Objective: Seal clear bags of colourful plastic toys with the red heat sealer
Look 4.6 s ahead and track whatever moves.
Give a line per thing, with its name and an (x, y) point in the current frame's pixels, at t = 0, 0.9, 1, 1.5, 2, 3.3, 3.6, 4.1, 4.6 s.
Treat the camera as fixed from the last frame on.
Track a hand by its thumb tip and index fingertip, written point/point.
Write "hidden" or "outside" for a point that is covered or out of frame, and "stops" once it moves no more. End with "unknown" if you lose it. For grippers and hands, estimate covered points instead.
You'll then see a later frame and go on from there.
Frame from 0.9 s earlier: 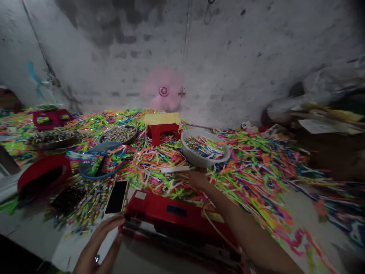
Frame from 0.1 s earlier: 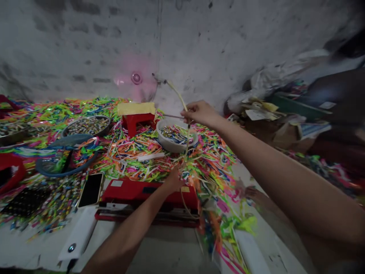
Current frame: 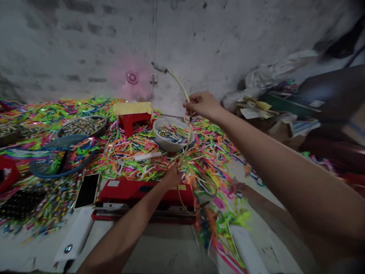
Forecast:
pale yellow power cord with plug: (189, 135) (175, 131) (171, 136) (134, 176) (127, 193) (141, 194) (143, 196) (144, 199) (144, 201)
left hand: (184, 174)/(182, 166) (141, 160)/(137, 159) (134, 161)/(133, 159) (109, 187)/(107, 186) (101, 195)/(96, 186) (138, 201)/(140, 181) (135, 198)/(140, 185) (138, 201)/(143, 195) (137, 219)/(143, 194)
right hand: (181, 107)/(185, 110) (212, 70)/(213, 72) (206, 83)/(206, 84) (180, 148)/(181, 151) (155, 175)/(153, 171) (144, 201)/(142, 192) (148, 207)/(140, 197) (150, 204)/(146, 203) (146, 219)/(144, 201)

